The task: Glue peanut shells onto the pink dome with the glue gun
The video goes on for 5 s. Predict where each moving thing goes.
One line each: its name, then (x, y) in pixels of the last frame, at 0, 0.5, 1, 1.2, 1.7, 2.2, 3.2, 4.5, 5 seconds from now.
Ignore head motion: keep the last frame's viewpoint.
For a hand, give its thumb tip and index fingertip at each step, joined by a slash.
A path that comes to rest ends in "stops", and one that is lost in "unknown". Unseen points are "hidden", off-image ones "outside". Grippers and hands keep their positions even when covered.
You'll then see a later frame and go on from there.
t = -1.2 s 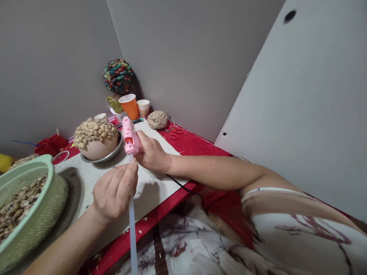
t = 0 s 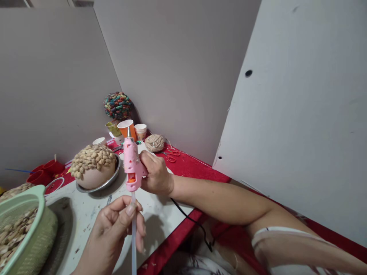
pink hot glue gun: (132, 164) (131, 162) (131, 165) (129, 165) (143, 141) (143, 145) (127, 172) (129, 169) (132, 162)
long translucent glue stick: (134, 238) (134, 237) (131, 238) (129, 239) (173, 213) (216, 190) (151, 238) (148, 234) (136, 238)
left hand: (139, 202)/(142, 213) (140, 203)/(137, 204) (142, 202)/(138, 217) (139, 200)/(139, 210) (115, 185)/(130, 191) (92, 190)/(120, 226) (127, 189)/(140, 194) (128, 187)/(142, 197) (140, 200)/(140, 205)
right hand: (136, 171)/(141, 170) (133, 171)/(139, 169) (134, 172)/(136, 168) (133, 173)/(136, 170) (132, 153)/(141, 153) (132, 160)/(137, 162) (128, 179)/(134, 174) (132, 174)/(134, 171) (133, 169)/(136, 166)

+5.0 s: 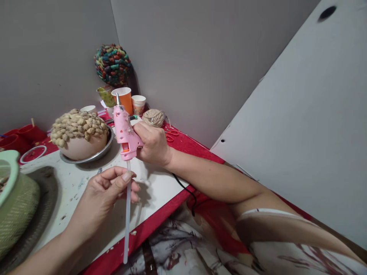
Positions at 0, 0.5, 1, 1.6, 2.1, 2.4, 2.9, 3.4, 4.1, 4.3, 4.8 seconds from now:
pink hot glue gun: (126, 134) (127, 132) (120, 145) (120, 145) (120, 147) (118, 147) (124, 132) (120, 161) (121, 166) (120, 166) (118, 166)
long translucent glue stick: (128, 212) (119, 214) (129, 216) (129, 216) (127, 218) (126, 218) (184, 202) (215, 175) (214, 199) (210, 196) (206, 191)
left hand: (135, 175)/(133, 180) (133, 175)/(136, 184) (122, 166)/(131, 177) (122, 165)/(130, 178) (126, 166)/(128, 178) (124, 166)/(128, 175) (113, 155)/(123, 171) (114, 192)/(122, 185) (124, 193)/(135, 175) (124, 193)/(134, 172) (125, 188)/(126, 171)
right hand: (127, 142)/(131, 139) (128, 144)/(133, 140) (125, 147)/(128, 147) (126, 148)/(127, 147) (125, 150)/(126, 147) (121, 153)/(126, 149) (117, 150)/(130, 148) (118, 181)/(123, 176) (118, 189)/(126, 177) (119, 190)/(126, 177) (122, 182)/(124, 177)

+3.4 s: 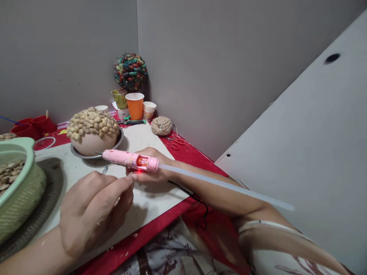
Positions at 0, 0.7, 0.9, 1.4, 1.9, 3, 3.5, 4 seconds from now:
pink hot glue gun: (131, 160) (130, 165) (130, 165) (127, 164) (131, 156) (130, 154) (132, 155) (138, 151)
long translucent glue stick: (224, 185) (220, 209) (217, 205) (213, 200) (185, 220) (161, 229) (227, 199) (198, 144)
left hand: (125, 189)/(137, 182) (135, 190)/(149, 174) (134, 191)/(148, 172) (135, 187)/(140, 170) (143, 206)/(157, 192) (138, 211)/(152, 191) (141, 223)/(159, 203) (156, 218)/(164, 208)
right hand: (127, 179)/(132, 175) (127, 187)/(133, 176) (128, 188)/(133, 177) (130, 181)/(131, 176) (130, 168)/(136, 167) (131, 163)/(140, 166) (123, 172)/(136, 171) (131, 163)/(133, 170)

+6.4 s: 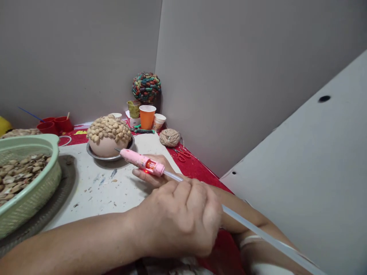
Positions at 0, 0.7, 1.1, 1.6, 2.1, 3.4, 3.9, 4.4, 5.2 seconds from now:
pink hot glue gun: hidden hidden (153, 158) (155, 154) (148, 162) (184, 131) (164, 139) (162, 142) (164, 144)
long translucent glue stick: (238, 218) (235, 216) (214, 164) (204, 152) (218, 162) (240, 204) (236, 193) (228, 202) (230, 212)
left hand: (202, 202)/(206, 189) (199, 196)/(203, 186) (229, 231)/(232, 211) (230, 247)/(230, 238) unknown

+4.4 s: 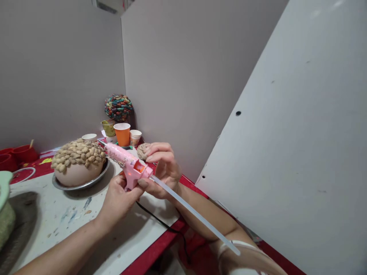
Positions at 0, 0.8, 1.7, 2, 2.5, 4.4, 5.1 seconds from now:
pink hot glue gun: (128, 164) (132, 166) (135, 164) (131, 162) (119, 156) (133, 165) (129, 169)
long translucent glue stick: (195, 213) (198, 223) (201, 227) (197, 220) (187, 202) (164, 178) (151, 175)
left hand: (145, 184)/(139, 187) (147, 184)/(139, 174) (148, 187)/(141, 172) (144, 187)/(136, 173) (136, 177)/(128, 166) outside outside
right hand: (139, 184)/(148, 163) (139, 184)/(144, 174) (140, 178)/(150, 174) (136, 177)/(145, 165) (142, 182)/(147, 172) (118, 172)/(124, 179) (113, 177)/(122, 183)

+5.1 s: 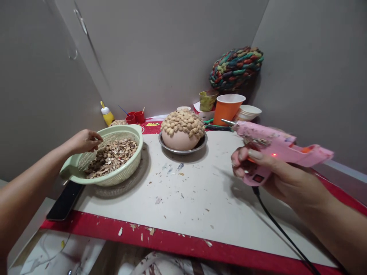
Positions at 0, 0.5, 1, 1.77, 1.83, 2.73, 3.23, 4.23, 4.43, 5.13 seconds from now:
pink hot glue gun: (275, 148) (269, 149) (262, 150) hidden hidden (254, 153) (254, 154) stops
long translucent glue stick: (350, 172) (327, 165) (309, 162) hidden hidden (297, 164) stops
left hand: (107, 142)/(103, 144) (107, 150)/(110, 148) (102, 151)/(104, 149) (107, 156)/(106, 154) (107, 156)/(107, 154) (107, 147)/(109, 146) (112, 153)/(107, 155) (118, 157)/(117, 156) (118, 159)/(117, 159) (116, 157)/(115, 157)
right hand: (246, 150)/(243, 161) (241, 151)/(238, 163) (235, 153)/(233, 165) unknown

